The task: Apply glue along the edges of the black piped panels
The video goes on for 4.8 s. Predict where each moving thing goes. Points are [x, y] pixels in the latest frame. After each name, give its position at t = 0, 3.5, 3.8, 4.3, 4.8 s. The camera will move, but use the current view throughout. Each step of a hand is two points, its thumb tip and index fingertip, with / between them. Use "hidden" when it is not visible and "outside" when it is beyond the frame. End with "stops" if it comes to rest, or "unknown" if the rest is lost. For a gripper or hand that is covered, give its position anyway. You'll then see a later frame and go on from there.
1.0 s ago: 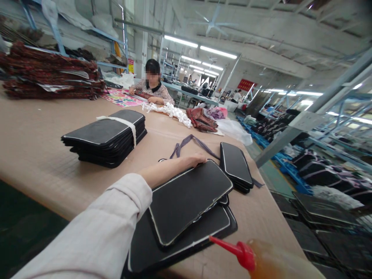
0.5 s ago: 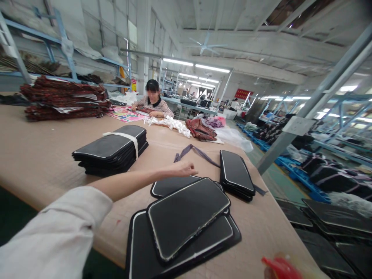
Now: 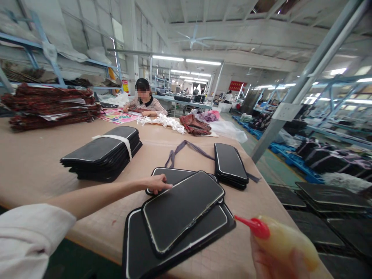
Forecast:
glue squeeze bottle with red nozzle: [282, 240] hidden [291, 206] [281, 214] [278, 225]
black piped panel with glue streaks: [183, 209] [182, 195] [182, 195] [180, 198] [180, 198]
left hand: [173, 187]/[167, 183] [166, 194]/[175, 177] [162, 197]/[176, 179] [162, 196]/[174, 179] [163, 194]/[174, 177]

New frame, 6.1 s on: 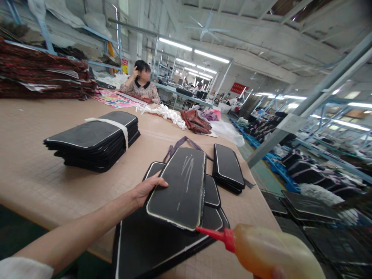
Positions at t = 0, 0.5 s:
black piped panel with glue streaks: [180, 186] [189, 196]
left hand: [167, 187]/[172, 174] [178, 202]/[181, 176]

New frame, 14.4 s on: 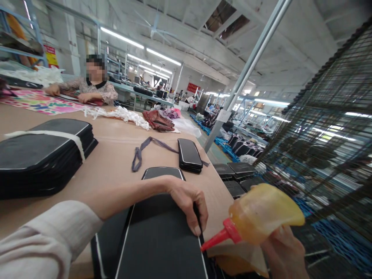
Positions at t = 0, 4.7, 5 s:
glue squeeze bottle with red nozzle: [262, 215] hidden [264, 183]
black piped panel: [163, 232] [176, 175] [180, 177]
left hand: [197, 236]/[200, 240] [189, 147]/[183, 151] [178, 148]/[175, 153]

